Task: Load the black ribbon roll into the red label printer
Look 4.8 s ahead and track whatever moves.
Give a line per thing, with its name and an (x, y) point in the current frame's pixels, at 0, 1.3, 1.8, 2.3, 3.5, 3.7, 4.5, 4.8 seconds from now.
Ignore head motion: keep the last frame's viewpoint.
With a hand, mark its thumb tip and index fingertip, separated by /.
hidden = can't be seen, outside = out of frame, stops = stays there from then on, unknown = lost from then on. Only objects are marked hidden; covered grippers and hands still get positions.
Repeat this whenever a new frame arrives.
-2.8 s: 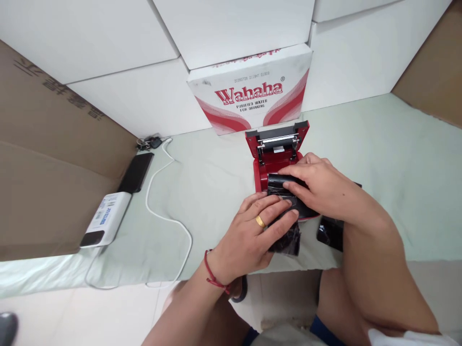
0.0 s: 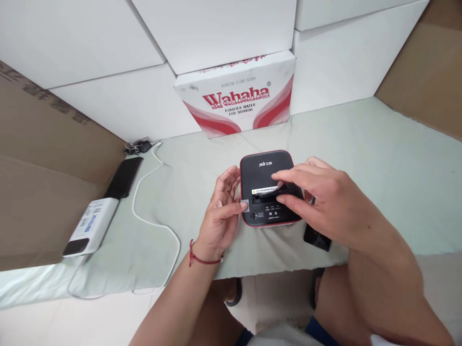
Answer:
red and black label printer: (269, 187) (265, 180) (265, 180) (265, 180) (265, 180) (265, 180) (258, 183) (265, 186)
black ribbon roll: (269, 193) (195, 203) (219, 217) (215, 221) stops
black ribbon roll: (318, 236) (318, 236) (324, 204) (323, 220) (274, 198) (272, 200) (267, 210) (267, 210)
left hand: (246, 202)/(237, 167) (202, 194)/(204, 185) (212, 221)/(225, 216) (202, 209)/(212, 199) (265, 241)/(282, 230) (270, 239)/(284, 229) (253, 236)/(273, 225) (232, 210)/(248, 181)
right hand: (285, 193)/(273, 183) (268, 206)/(251, 179) (337, 182)/(333, 179) (321, 200)/(308, 196) (275, 186)/(270, 190) (279, 148)/(273, 157) (306, 195)/(283, 184) (307, 198)/(285, 187)

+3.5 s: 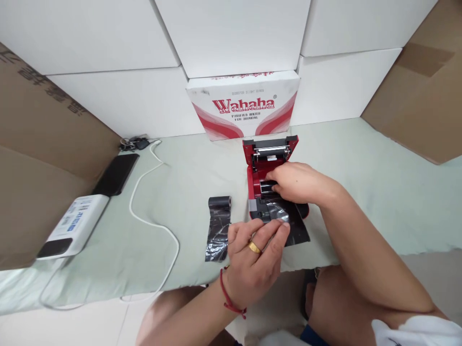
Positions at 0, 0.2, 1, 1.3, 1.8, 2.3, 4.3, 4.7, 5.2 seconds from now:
red and black label printer: (269, 176) (269, 176) (266, 184) (272, 188) (269, 187) (264, 189) stops
black ribbon roll: (218, 224) (218, 224) (218, 224) (218, 224) (218, 224) (218, 224) (190, 179) (199, 201) (270, 210)
black ribbon roll: (278, 200) (278, 201) (278, 208) (278, 208) (278, 208) (281, 219) (356, 165) (320, 222) (320, 222)
left hand: (273, 239)/(290, 228) (277, 237)/(291, 226) (266, 232)/(284, 221) (239, 210)/(258, 182) (241, 202)/(255, 185) (252, 201)/(242, 174) (179, 173)/(175, 173) (178, 189)/(197, 183) (279, 215)/(272, 203)
right hand: (278, 189)/(273, 193) (290, 154)/(282, 161) (309, 197)/(289, 187) (309, 200)/(290, 189) (308, 205)/(299, 185) (305, 223)/(280, 216) (395, 146)/(385, 138) (331, 216)/(321, 210) (285, 214)/(272, 195)

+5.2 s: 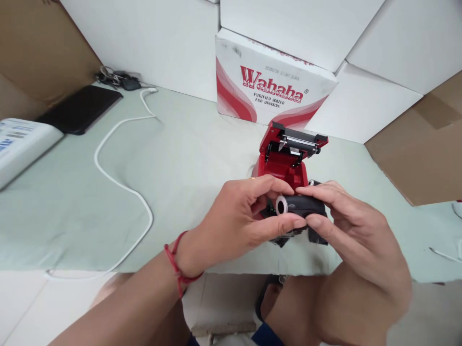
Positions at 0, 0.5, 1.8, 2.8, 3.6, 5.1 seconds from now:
red and black label printer: (285, 169) (285, 169) (287, 171) (288, 184) (286, 187) (287, 182)
black ribbon roll: (297, 208) (285, 187) (293, 192) (289, 193) (289, 193) (244, 224)
left hand: (303, 216)/(296, 200) (272, 225)/(294, 222) (293, 215)/(308, 209) (246, 193)/(280, 170) (257, 196)/(258, 150) (263, 187)/(251, 181)
right hand: (305, 216)/(296, 192) (285, 184)/(282, 174) (323, 162)/(323, 139) (312, 195)/(299, 181) (305, 205)/(306, 189) (267, 262)/(243, 269)

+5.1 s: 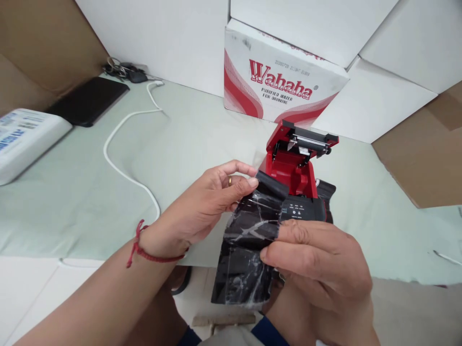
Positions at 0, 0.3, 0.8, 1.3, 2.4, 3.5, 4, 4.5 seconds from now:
black ribbon roll: (254, 221) (243, 214) (221, 211) (239, 189) stops
black ribbon roll: (326, 197) (326, 197) (323, 203) (322, 222) (294, 198) (306, 204) (306, 204) (297, 193)
left hand: (274, 184)/(259, 178) (258, 175)/(244, 179) (230, 177)/(224, 172) (248, 177)/(249, 170) (290, 228)/(307, 227) (270, 195)/(288, 169) (274, 191)/(272, 162) (276, 195)/(268, 147)
right hand: (277, 260)/(253, 265) (289, 261)/(267, 252) (322, 191)/(317, 180) (325, 206)/(313, 193) (284, 182)/(276, 188) (326, 206)/(312, 188) (315, 209)/(312, 187) (317, 203)/(308, 196)

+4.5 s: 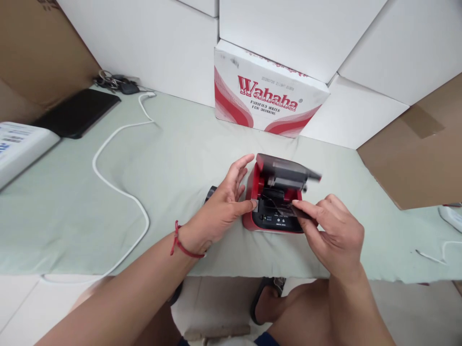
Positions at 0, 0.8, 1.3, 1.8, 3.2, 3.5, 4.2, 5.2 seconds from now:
red and black label printer: (280, 194) (275, 186) (275, 186) (275, 186) (275, 186) (274, 186) (278, 193) (279, 192)
black ribbon roll: (211, 194) (208, 218) (213, 191) (280, 260) (285, 211) (288, 215) (285, 205) (280, 214)
black ribbon roll: (280, 202) (348, 200) (302, 252) stops
left hand: (262, 204)/(255, 157) (220, 200)/(225, 191) (213, 180)/(222, 180) (288, 285)/(288, 237) (276, 234)/(291, 232) (279, 236)/(293, 235) (238, 204)/(270, 185) (257, 201)/(250, 150)
right hand: (301, 210)/(291, 204) (387, 192)/(383, 196) (342, 263)/(326, 244) (291, 268)/(269, 243) (314, 152)/(311, 133) (309, 166)/(297, 156) (302, 213)/(290, 195) (299, 220)/(284, 221)

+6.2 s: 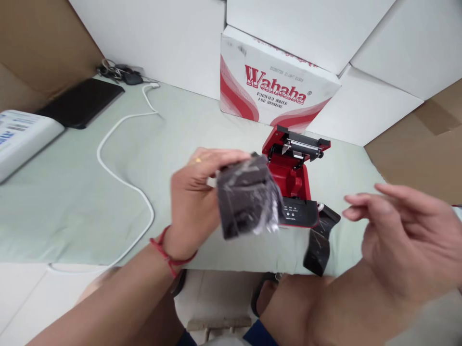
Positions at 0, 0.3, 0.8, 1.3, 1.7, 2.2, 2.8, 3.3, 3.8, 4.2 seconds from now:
red and black label printer: (292, 180) (292, 180) (292, 180) (292, 180) (292, 180) (292, 180) (284, 187) (284, 188) (281, 185) (283, 179)
black ribbon roll: (248, 194) (230, 205) (230, 229) stops
black ribbon roll: (320, 236) (320, 236) (311, 231) (299, 208) (288, 188) (289, 207) (295, 200) (295, 200) (296, 213) (286, 195)
left hand: (248, 170)/(256, 165) (205, 194)/(225, 192) (225, 187)/(241, 192) (261, 218)/(286, 208) (294, 237)/(305, 234) (291, 233)/(306, 234) (262, 188)/(279, 175) (262, 190)/(269, 166) (262, 192)/(266, 139) (263, 192)/(261, 141)

